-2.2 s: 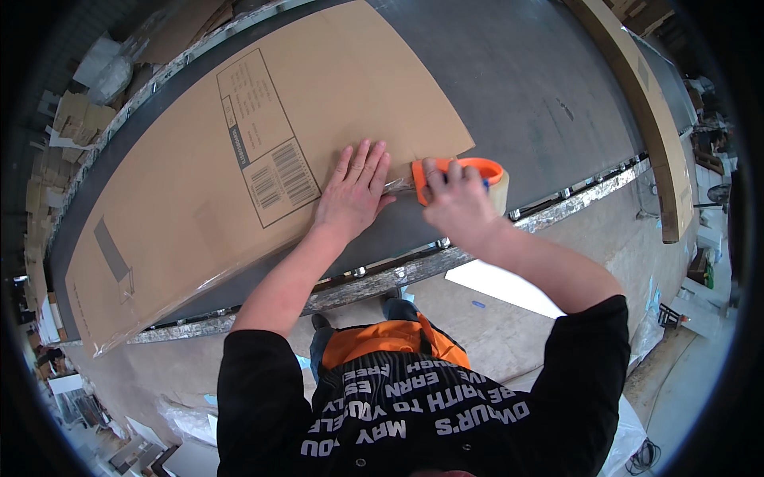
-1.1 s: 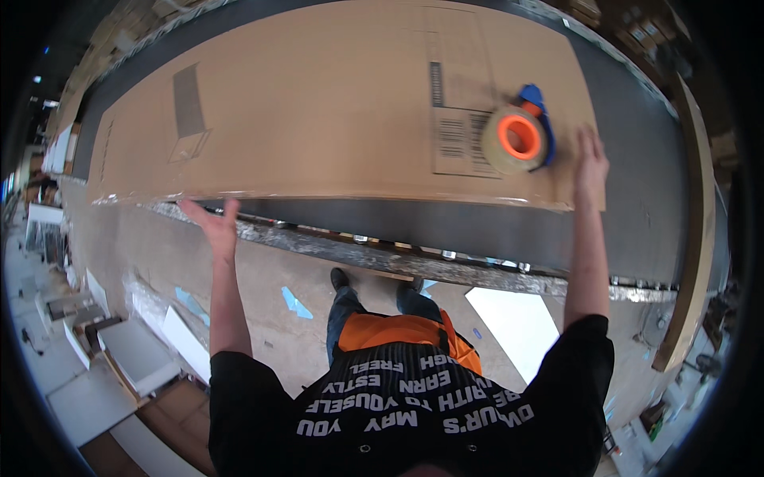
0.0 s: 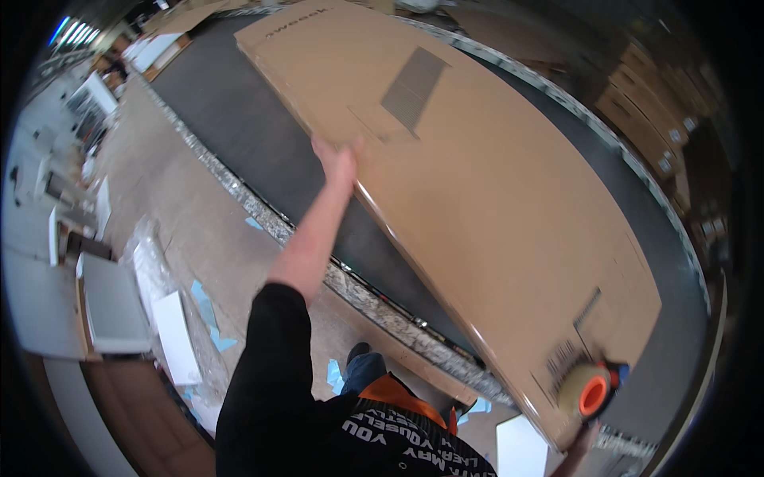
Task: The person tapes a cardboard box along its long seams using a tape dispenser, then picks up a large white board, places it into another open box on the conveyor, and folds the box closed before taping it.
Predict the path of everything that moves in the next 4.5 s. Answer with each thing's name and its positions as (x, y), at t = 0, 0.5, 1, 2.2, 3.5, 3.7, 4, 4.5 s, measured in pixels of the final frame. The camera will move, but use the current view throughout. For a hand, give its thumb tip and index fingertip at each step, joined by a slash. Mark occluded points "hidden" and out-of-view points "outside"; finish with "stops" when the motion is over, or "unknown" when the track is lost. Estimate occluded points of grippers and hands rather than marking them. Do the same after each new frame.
long flat cardboard box: (477, 197) (464, 167) (477, 189) (306, 324) (314, 237) (365, 248) (328, 292) (342, 328)
orange and blue tape dispenser: (591, 389) (591, 389) (591, 389) (591, 389) (351, 259) (434, 311) (477, 385) (391, 451)
left hand: (355, 138)/(322, 130) (432, 249)/(390, 228) (430, 253)/(386, 243) (250, 388)/(245, 379) (311, 428)/(325, 424) (336, 434)/(349, 419) (306, 427)/(314, 411) (300, 427)/(306, 417)
right hand: (597, 403)/(588, 399) (583, 358)/(594, 357) (628, 290)/(630, 292) (376, 444)/(394, 433) (277, 304)/(305, 310) (331, 390)/(338, 367) outside/(403, 476) outside

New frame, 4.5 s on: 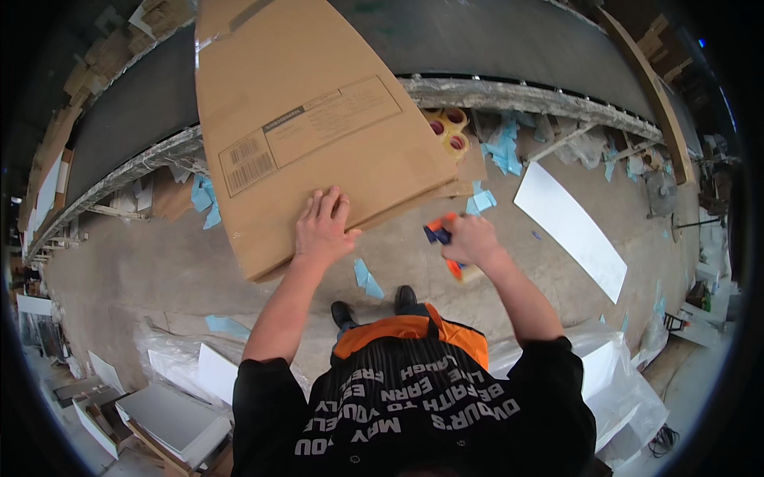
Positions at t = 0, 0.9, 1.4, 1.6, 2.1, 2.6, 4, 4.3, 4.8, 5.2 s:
long flat cardboard box: (304, 101) (309, 89) (319, 98) (313, 101) (317, 99) (354, 93) stops
orange and blue tape dispenser: (455, 248) (336, 226) (350, 273) (452, 261) (489, 248) (379, 272) (343, 262) (264, 239) (348, 309) (427, 303)
left hand: (354, 230)/(344, 198) (311, 261)/(288, 228) (307, 263)/(285, 233) (298, 271)/(274, 242) (286, 286)/(263, 253) (464, 236)/(469, 227) (310, 278)/(363, 274) (313, 264)/(340, 265) (311, 265)/(333, 258) (436, 211)/(472, 190)
right hand: (450, 241)/(448, 229) (299, 223)/(311, 208) (353, 291)/(352, 272) (460, 265)/(452, 237) (502, 242)/(481, 219) (402, 268)/(407, 241) (345, 295)/(360, 268) (272, 265)/(285, 257) (352, 324)/(361, 300) (431, 314)/(451, 295)

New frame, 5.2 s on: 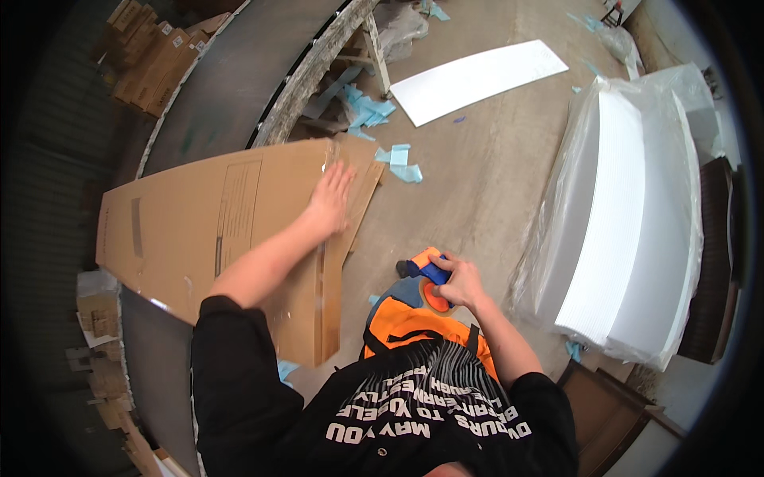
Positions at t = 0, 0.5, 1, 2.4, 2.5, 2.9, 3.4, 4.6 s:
long flat cardboard box: (203, 233) (203, 233) (203, 233) (179, 261) (174, 266) (122, 420) stops
orange and blue tape dispenser: (432, 281) (403, 143) (367, 92) (311, 190) (296, 210) (222, 248) outside (182, 455)
left hand: (347, 230)/(347, 186) (362, 157)/(334, 129) (367, 148)/(348, 145) (291, 366)/(272, 380) (266, 369)/(250, 377) (254, 383)/(235, 391) (405, 475)/(416, 472) outside
right hand: (436, 290)/(433, 258) (420, 176)/(402, 160) (393, 143)/(371, 158) (329, 164)/(312, 163) (312, 185)/(297, 183) (229, 239)/(216, 218) (226, 453)/(216, 445) (180, 440)/(174, 432)

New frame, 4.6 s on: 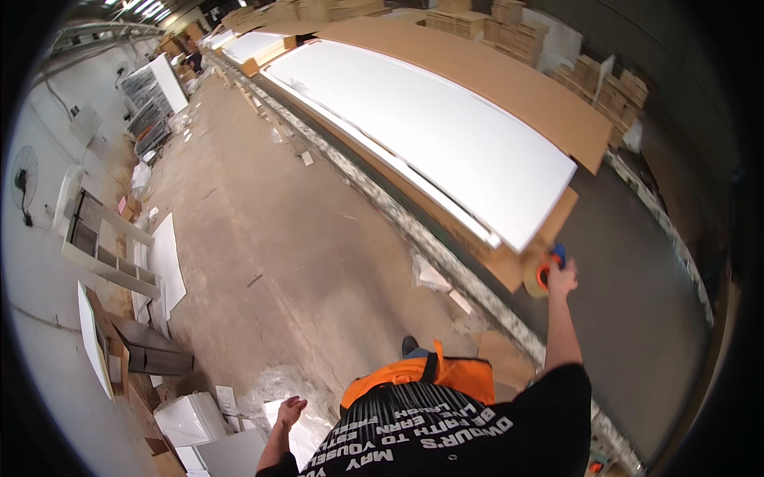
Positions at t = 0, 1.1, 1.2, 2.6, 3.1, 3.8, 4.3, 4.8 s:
orange and blue tape dispenser: (544, 272) (543, 222) stops
long flat cardboard box: (448, 125) (435, 107) (438, 109) (355, 82) (339, 63) (420, 115) (449, 131) (477, 128)
left hand: (303, 401)/(295, 397) (341, 164)/(360, 133) (336, 166)/(359, 132) (309, 106)/(314, 88) (291, 94)/(299, 79) (312, 146)/(333, 111) (317, 141)/(335, 112) (382, 209)/(404, 187)
right hand: (549, 260)/(565, 256) (429, 231)/(469, 215) (429, 229)/(471, 213) (367, 176)/(388, 144) (329, 142)/(346, 111) (329, 139)/(346, 117) (409, 225)/(442, 189) (545, 201)/(575, 187)

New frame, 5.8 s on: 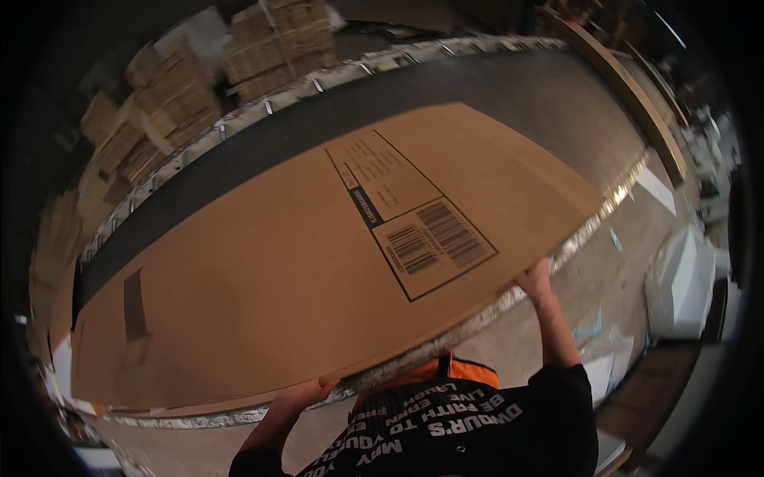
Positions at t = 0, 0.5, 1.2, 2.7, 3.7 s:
orange and blue tape dispenser: (542, 215) (542, 215) (542, 215) (599, 262) (515, 296)
long flat cardboard box: (316, 262) (331, 278) (420, 242) (382, 260) (382, 260)
left hand: (340, 384)/(320, 356) (384, 403)/(378, 375) (363, 290)/(356, 248) (460, 312)/(468, 259) (475, 301)/(474, 249)
right hand: (507, 262)/(514, 245) (472, 310)/(471, 290) (483, 293)/(483, 280) (598, 269)/(603, 243) (517, 307)/(519, 290)

